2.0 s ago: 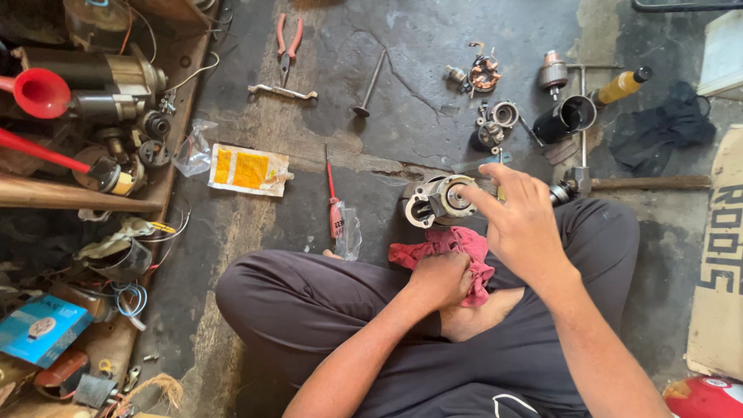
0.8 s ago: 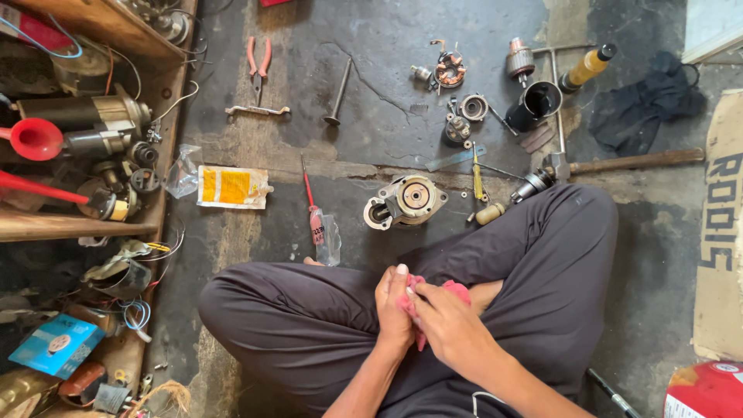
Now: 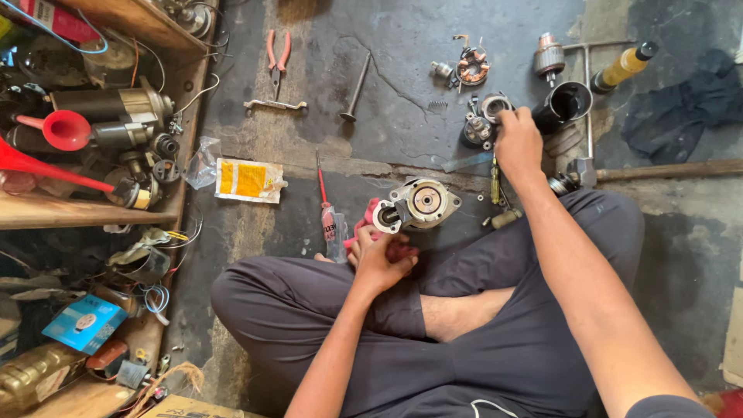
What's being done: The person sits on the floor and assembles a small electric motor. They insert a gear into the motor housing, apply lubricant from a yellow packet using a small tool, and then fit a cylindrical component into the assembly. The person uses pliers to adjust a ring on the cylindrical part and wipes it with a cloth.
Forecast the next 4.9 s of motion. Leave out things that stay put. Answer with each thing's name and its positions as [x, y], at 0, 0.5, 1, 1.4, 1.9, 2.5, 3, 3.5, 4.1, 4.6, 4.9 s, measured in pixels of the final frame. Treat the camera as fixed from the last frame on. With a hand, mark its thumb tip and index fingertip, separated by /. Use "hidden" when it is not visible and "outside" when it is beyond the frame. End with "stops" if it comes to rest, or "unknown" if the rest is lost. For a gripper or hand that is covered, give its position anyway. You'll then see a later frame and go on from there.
pink cloth rag: [381, 238] [403, 264] stops
toothed ring gear: [496, 108] [485, 188] [431, 209] [428, 207] [439, 215] [432, 209] [425, 206] [425, 206] [424, 207] [429, 204] [434, 205]
left hand: [410, 265]/[400, 239] [412, 236]/[404, 189] [415, 236]/[413, 196] [410, 220]/[406, 209] [429, 220]/[428, 206] [427, 234]/[415, 187] [424, 232]/[414, 189] [424, 233]/[410, 188] [425, 232]/[413, 188] [395, 223]/[378, 156] [416, 222]/[408, 175]
right hand: [500, 128]/[497, 117] [486, 213]/[489, 198] [442, 232]/[441, 196] [446, 228]/[438, 189] [446, 236]/[440, 192] [446, 234]/[436, 216] [449, 227]/[435, 211] [447, 231]/[435, 215] [432, 230]/[427, 215] [488, 180]/[482, 107] [468, 180]/[474, 136]

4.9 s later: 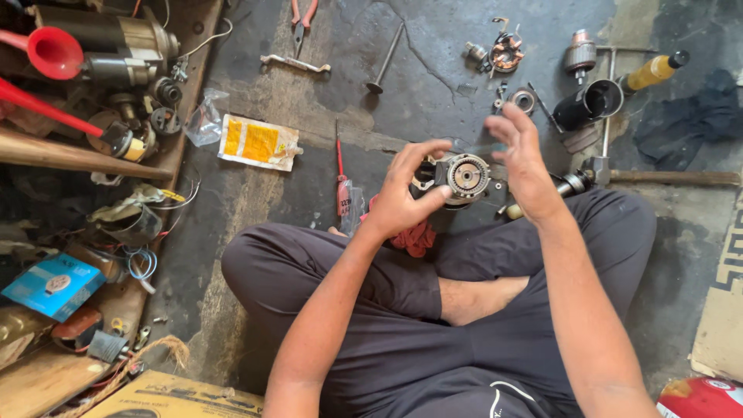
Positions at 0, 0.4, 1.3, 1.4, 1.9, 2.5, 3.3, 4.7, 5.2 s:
left hand: [444, 194]/[442, 144] [466, 201]/[457, 156] [465, 202]/[458, 158] [466, 204]/[459, 158] [466, 200]/[457, 157] [466, 202]/[457, 158] [466, 203]/[459, 158] [468, 201]/[460, 154] [465, 199]/[462, 152]
right hand: [498, 156]/[504, 113] [478, 236]/[481, 229] [512, 88]/[511, 84] [513, 88]/[511, 85] [531, 125]/[532, 116] [502, 174]/[500, 170] [495, 182]/[499, 168] [494, 60]/[489, 60] [492, 68]/[490, 69]

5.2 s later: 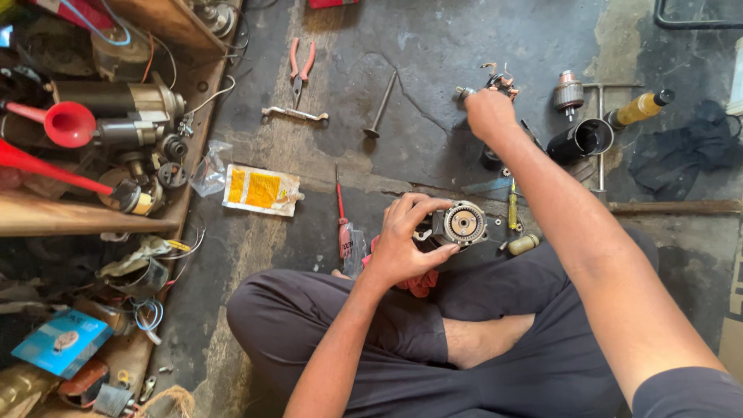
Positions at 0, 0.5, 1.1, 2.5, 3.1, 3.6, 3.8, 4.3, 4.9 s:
left hand: [454, 250]/[447, 205] [444, 240]/[438, 195] [435, 219]/[432, 203] [443, 219]/[439, 212] [442, 216]/[440, 211] [440, 218]/[429, 198] [439, 218]/[430, 197] [453, 222]/[450, 203] [444, 228]/[422, 191]
right hand: [479, 112]/[477, 113] [467, 130]/[463, 118] [456, 206]/[447, 202] [458, 206]/[454, 198] [463, 198]/[454, 196] [460, 202]/[451, 204] [461, 204]/[452, 206] [497, 181]/[485, 174] [460, 170]/[458, 161]

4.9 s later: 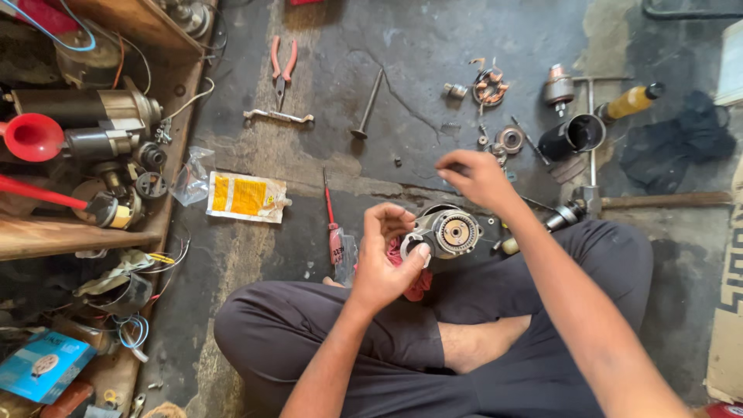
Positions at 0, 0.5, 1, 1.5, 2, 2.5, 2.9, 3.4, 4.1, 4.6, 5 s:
pink cloth rag: [412, 276] [412, 276] [412, 276] [412, 276] [412, 276] [382, 273] [410, 284] [392, 271] [396, 273] [385, 259] [378, 267]
small black rubber piece: [398, 161] [400, 158] [488, 199] hidden hidden hidden hidden hidden hidden hidden hidden
left hand: [426, 246]/[402, 207] [441, 262]/[429, 217] [443, 263]/[426, 221] [446, 266]/[428, 223] [450, 263]/[427, 224] [380, 238]/[367, 220] [400, 274]/[400, 263] [386, 241]/[380, 251] [409, 260]/[394, 239] [413, 264]/[398, 246] [413, 264]/[398, 248]
right hand: [443, 175]/[441, 166] [402, 169]/[405, 160] [490, 203]/[488, 192] [459, 265]/[465, 251] [475, 256]/[493, 228] [404, 284]/[392, 257] [414, 310]/[421, 299] [515, 187]/[518, 179] [514, 232]/[515, 217] [507, 227]/[507, 223] [515, 220]/[526, 212]

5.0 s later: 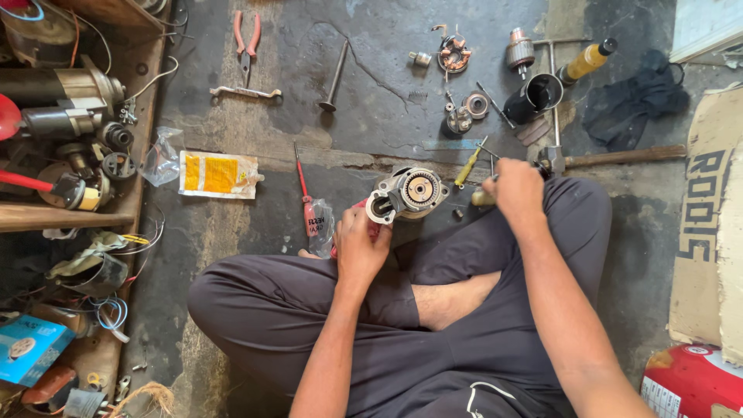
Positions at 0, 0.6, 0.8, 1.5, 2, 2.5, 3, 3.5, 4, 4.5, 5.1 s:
yellow and white lubricant packet: [218, 174] [218, 174] [218, 174] [218, 174] [218, 174] [218, 174] [218, 174] [216, 175] [227, 131] [433, 234] [449, 266]
small metal planet gears: hidden [421, 273] [422, 268] [424, 252] [425, 240] [423, 257] hidden hidden hidden hidden hidden
left hand: [388, 225]/[373, 211] [421, 242]/[434, 255] [422, 250]/[430, 247] [419, 231]/[427, 235] [427, 242]/[429, 241] [413, 227]/[429, 244] [285, 190]/[280, 190] [228, 182]/[212, 202] [224, 156]/[228, 167] [447, 276]/[449, 273] [431, 241]/[438, 227]
right hand: [486, 182]/[497, 173] [469, 157]/[470, 155] [445, 100]/[447, 91] [483, 131]/[485, 118] [419, 196]/[423, 181] [434, 252]/[437, 235] [466, 225]/[469, 218] [456, 230]/[461, 226] [456, 231]/[456, 221] [455, 233]/[449, 217] [454, 254]/[447, 239]

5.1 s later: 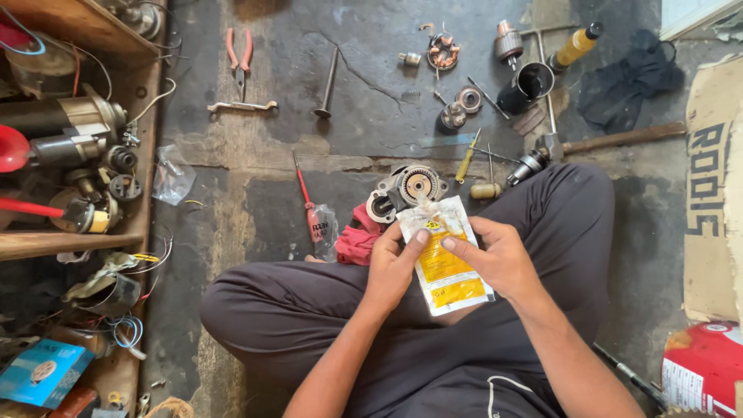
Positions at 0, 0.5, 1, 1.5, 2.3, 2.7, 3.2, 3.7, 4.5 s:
yellow and white lubricant packet: [446, 257] [448, 268] [439, 245] [447, 242] [293, 190] [288, 176] [291, 177] stops
left hand: [425, 232]/[431, 218] [427, 236]/[433, 228] [412, 225]/[420, 214] [432, 232]/[438, 229] [253, 176]/[260, 159] [258, 162]/[270, 155] [263, 163]/[273, 153] [267, 164]/[278, 153] [270, 165]/[281, 157]
right hand: [449, 244]/[442, 230] [447, 243]/[439, 235] [463, 238]/[477, 205] [440, 267]/[450, 220] [448, 221]/[444, 189] [436, 214]/[426, 186] [440, 211]/[428, 184] [439, 211]/[427, 185] [444, 198]/[428, 174]

